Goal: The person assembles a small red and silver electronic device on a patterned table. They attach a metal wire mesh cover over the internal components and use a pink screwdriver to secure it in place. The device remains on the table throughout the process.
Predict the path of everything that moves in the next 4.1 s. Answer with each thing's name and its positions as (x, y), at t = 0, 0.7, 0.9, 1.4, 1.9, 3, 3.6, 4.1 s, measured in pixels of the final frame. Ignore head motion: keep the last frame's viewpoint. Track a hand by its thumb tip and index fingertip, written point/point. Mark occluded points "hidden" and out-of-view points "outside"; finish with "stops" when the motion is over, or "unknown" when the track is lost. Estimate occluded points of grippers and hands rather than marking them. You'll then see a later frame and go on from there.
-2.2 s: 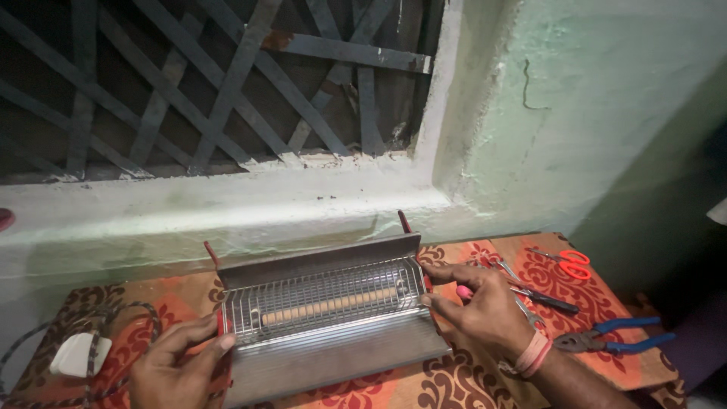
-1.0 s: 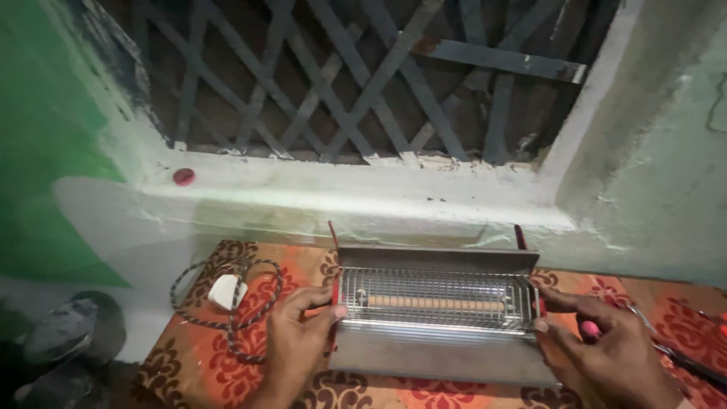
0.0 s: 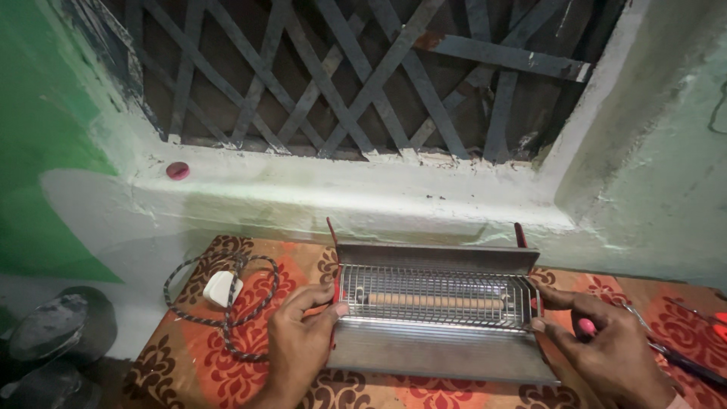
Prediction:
metal wire mesh cover: (436, 298) (438, 299) (435, 299) (424, 303) (422, 303) (437, 305) (431, 301) (431, 300)
pink screwdriver: (586, 326) (590, 331) (582, 332) (572, 326) (570, 316) (575, 317) (575, 318) (577, 324)
left hand: (341, 307)/(333, 295) (340, 307)/(330, 294) (338, 310)/(330, 295) (333, 311)/(332, 272) (334, 313)/(332, 267) (334, 318)/(341, 276) stops
right hand: (538, 323)/(543, 297) (547, 339)/(548, 294) (542, 339)/(539, 285) (536, 341)/(532, 286) (532, 337)/(529, 284) (531, 332)/(526, 277) (545, 334)/(532, 279) (539, 335)/(531, 274)

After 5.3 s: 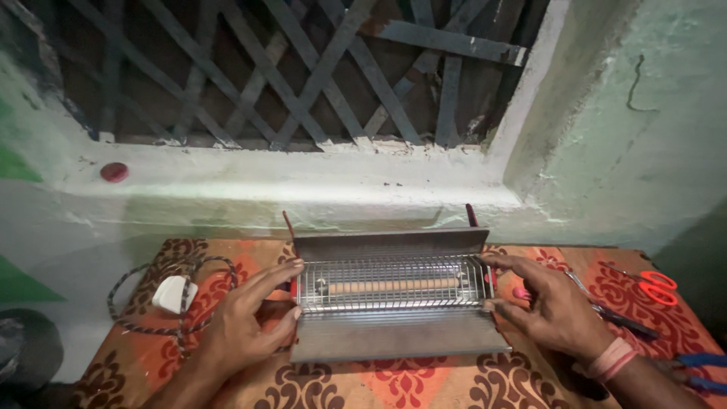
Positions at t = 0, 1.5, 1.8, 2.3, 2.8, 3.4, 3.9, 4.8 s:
red and silver electric heater: (393, 295) (393, 295) (393, 295) (393, 295) (393, 295) (387, 276) (385, 274) (380, 289)
pink screwdriver: (520, 292) (516, 273) (538, 319) (503, 289) (494, 287) (497, 282) stops
small dark screw: (399, 184) (399, 184) (399, 184) (399, 184) (399, 184) (399, 184) (394, 173) (458, 195)
left hand: (296, 310)/(299, 263) (289, 311)/(282, 269) (281, 312)/(270, 271) (314, 328)/(317, 297) (307, 275)/(307, 246) (275, 216)/(280, 203) (281, 220)/(284, 206) (279, 225)/(281, 211)
right hand: (495, 310)/(484, 253) (536, 299)/(529, 294) (539, 329)/(554, 333) (511, 309)/(513, 284) (502, 311)/(500, 288) (433, 204)/(429, 196) (394, 174)/(389, 171) (461, 204)/(454, 202)

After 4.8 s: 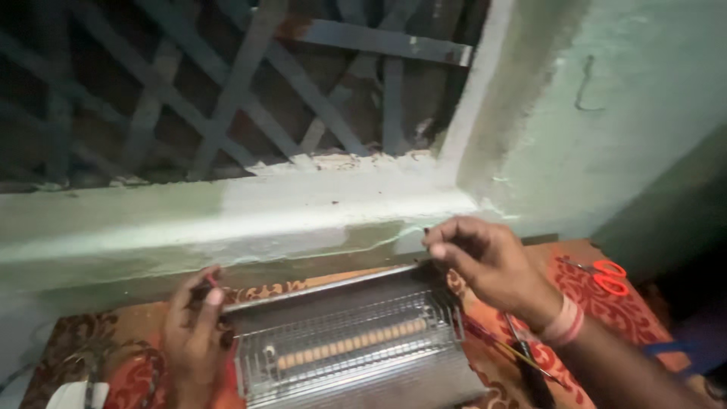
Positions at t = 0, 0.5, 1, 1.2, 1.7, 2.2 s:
red and silver electric heater: (350, 347) (347, 351) (376, 361) stops
left hand: (214, 295)/(214, 273) (214, 297)/(214, 275) (365, 360)/(351, 306) (459, 386)/(452, 319) (466, 362)/(461, 306) (466, 363)/(462, 311)
right hand: (434, 250)/(425, 246) (497, 320)/(485, 312) (508, 346)/(495, 337) (510, 350)/(503, 336) (496, 350)/(490, 337) (495, 353)/(487, 339)

